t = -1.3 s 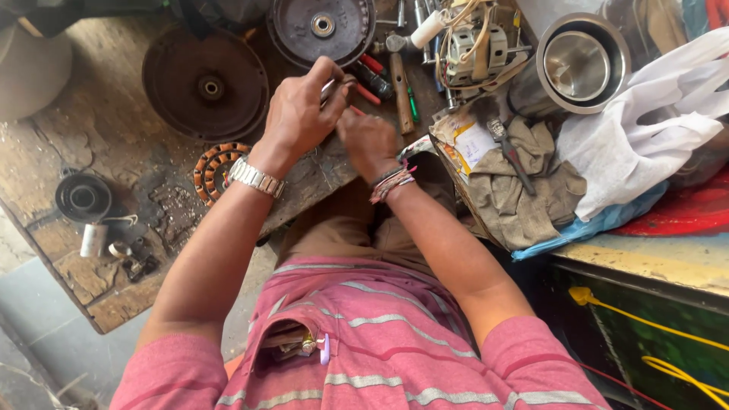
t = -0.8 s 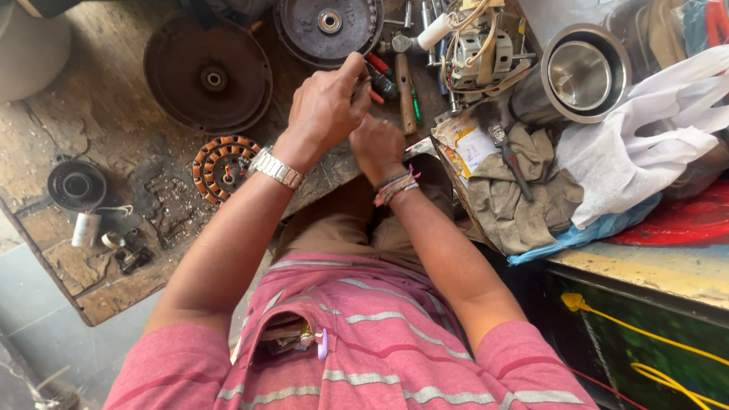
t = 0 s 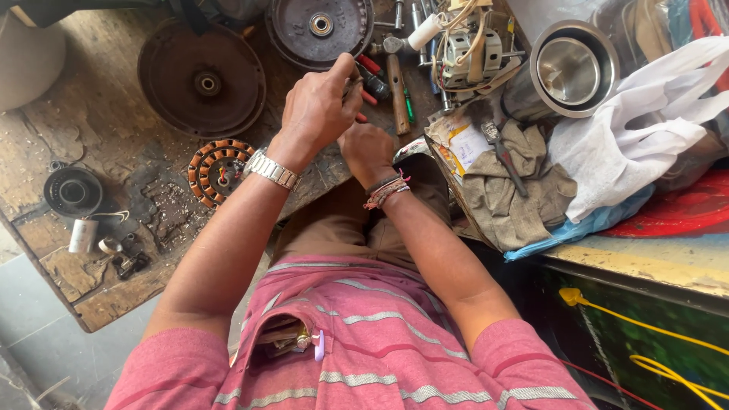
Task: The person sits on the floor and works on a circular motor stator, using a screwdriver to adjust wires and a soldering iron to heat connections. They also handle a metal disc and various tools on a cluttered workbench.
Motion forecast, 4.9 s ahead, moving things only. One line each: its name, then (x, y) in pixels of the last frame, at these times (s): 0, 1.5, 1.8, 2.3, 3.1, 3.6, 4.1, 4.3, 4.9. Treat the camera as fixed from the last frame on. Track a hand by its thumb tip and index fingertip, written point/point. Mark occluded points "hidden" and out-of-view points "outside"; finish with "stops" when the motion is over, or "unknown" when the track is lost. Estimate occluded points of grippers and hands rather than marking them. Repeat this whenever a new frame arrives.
brown metal ring: (345, 100) (326, 116) (321, 102) (320, 101) (327, 110) (323, 114) (322, 116) (325, 112) (329, 106)
dark green-backed sandpaper piece: hidden hidden hidden (388, 130) (369, 141) (338, 118) (344, 113) hidden hidden
left hand: (361, 88)/(350, 77) (347, 81)/(334, 76) (345, 82)/(331, 77) (347, 83)/(330, 80) (349, 76)/(333, 75) (345, 78)/(330, 75) (346, 77)/(331, 73) (347, 78)/(330, 70) (352, 77)/(335, 71)
right hand: (344, 128)/(354, 136) (345, 107)/(357, 109) (314, 134)/(325, 141) (389, 128)/(383, 121) (358, 137)/(369, 134) (331, 145)/(323, 133) (339, 152)/(322, 139) (318, 155)/(308, 144) (323, 148)/(315, 141)

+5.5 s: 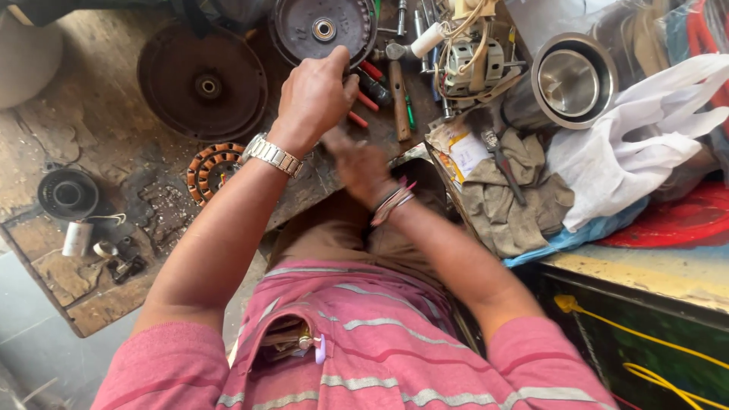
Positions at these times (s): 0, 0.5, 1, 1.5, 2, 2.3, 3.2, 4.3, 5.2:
brown metal ring: (337, 105) (332, 111) (338, 111) hidden hidden hidden (320, 120) stops
left hand: (357, 79)/(339, 72) (353, 82)/(337, 75) (355, 82)/(342, 76) (355, 83)/(343, 75) (354, 82)/(342, 76) (352, 78)/(340, 73) (332, 107)/(317, 79) (344, 90)/(343, 79) (343, 87)/(343, 79)
right hand: (346, 154)/(327, 133) (348, 138)/(346, 128) (349, 131)/(346, 120) (337, 141)/(323, 127) (338, 142)/(328, 132) (333, 140)/(324, 136) (338, 146)/(323, 135) (326, 151)/(307, 143) (340, 139)/(331, 134)

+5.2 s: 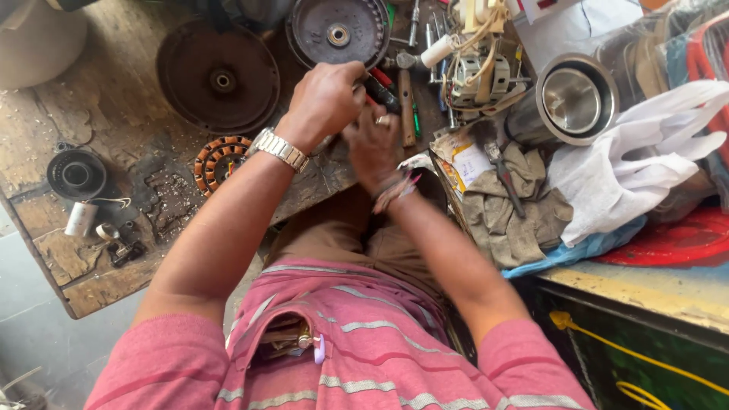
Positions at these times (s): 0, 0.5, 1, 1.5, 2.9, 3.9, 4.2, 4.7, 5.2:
left hand: (361, 84)/(361, 77) (364, 82)/(346, 55) (359, 78)/(353, 74) (362, 85)/(358, 76) (357, 75)/(352, 75) (352, 77)/(351, 74) (351, 73)/(349, 70) (362, 83)/(352, 73) (350, 84)/(352, 81)
right hand: (352, 136)/(343, 130) (306, 160)/(312, 150) (331, 151)/(315, 145) (340, 144)/(323, 130) (348, 134)/(325, 126) (349, 134)/(325, 122) (337, 146)/(319, 130) (314, 160)/(317, 153) (343, 152)/(320, 141)

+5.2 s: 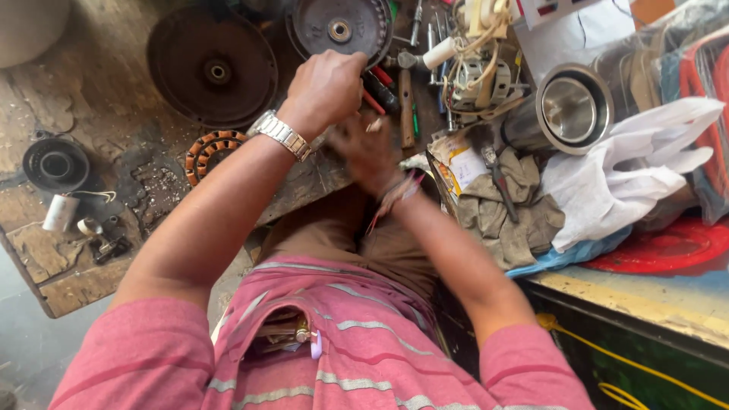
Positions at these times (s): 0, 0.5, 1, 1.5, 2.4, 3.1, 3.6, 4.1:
brown metal ring: (335, 109) (336, 109) (330, 115) (334, 117) (333, 112) (350, 124) (357, 138) (377, 128)
left hand: (353, 79)/(354, 76) (359, 80)/(358, 77) (354, 77)/(358, 74) (351, 77)/(359, 74) (353, 73)/(352, 71) (359, 92)/(359, 62) (240, 100)/(238, 72) (235, 187)/(225, 155)
right hand: (342, 148)/(319, 136) (351, 136)/(332, 124) (352, 140)/(332, 125) (348, 133)/(329, 123) (388, 137)/(384, 133) (339, 173)/(362, 122) (383, 153)/(380, 139) (400, 154)/(399, 145)

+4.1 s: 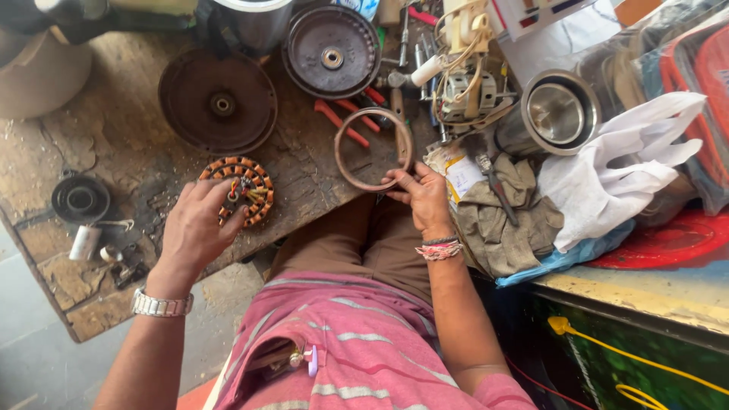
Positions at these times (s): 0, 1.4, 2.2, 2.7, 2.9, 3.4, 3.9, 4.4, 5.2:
brown metal ring: (374, 149) (401, 138) stops
round ribbed motor cover with bearing: (331, 55) (353, 97) (355, 141) (352, 176) (339, 180) (300, 139) (301, 134) (305, 135) (313, 137)
left hand: (243, 213)/(232, 184) (322, 132)/(311, 109) (347, 178)/(357, 139) (323, 163)/(356, 180) (280, 144)/(332, 214) (225, 103)/(305, 164) (222, 94)/(316, 147) (227, 94)/(327, 138) (241, 93)/(333, 140)
right hand: (400, 172)/(399, 163) (399, 163)/(410, 137) (359, 185)/(378, 133) (368, 154)/(331, 124) (345, 227)/(327, 161) (396, 238)/(392, 291) (436, 342)/(392, 346) (450, 344)/(395, 349) (352, 201)/(367, 197)

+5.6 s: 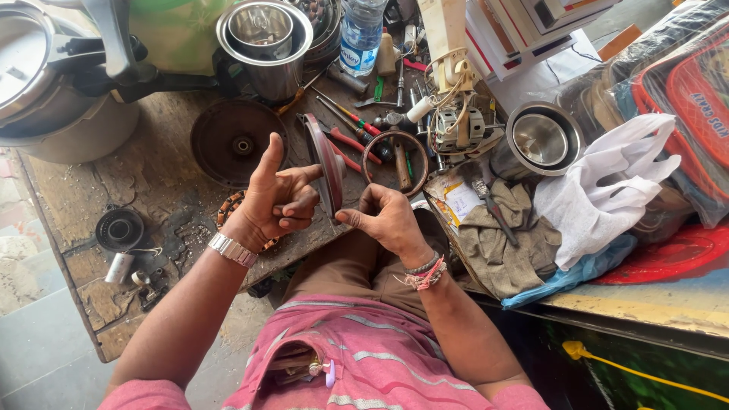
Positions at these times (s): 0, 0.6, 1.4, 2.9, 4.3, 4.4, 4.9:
round ribbed motor cover with bearing: (326, 169) (325, 172) (333, 178) (342, 168) stops
left hand: (268, 131)/(343, 168) (275, 137)/(342, 173) (291, 157)/(340, 180) (322, 202)/(345, 207) (379, 243)/(375, 224) (287, 213)/(274, 207) (263, 218)/(253, 212)
right hand: (340, 218)/(362, 217) (340, 219)/(362, 219) (342, 218)/(360, 212) (398, 213)/(404, 194) (488, 249)/(493, 233) (488, 247)/(491, 235) (345, 259)/(341, 245)

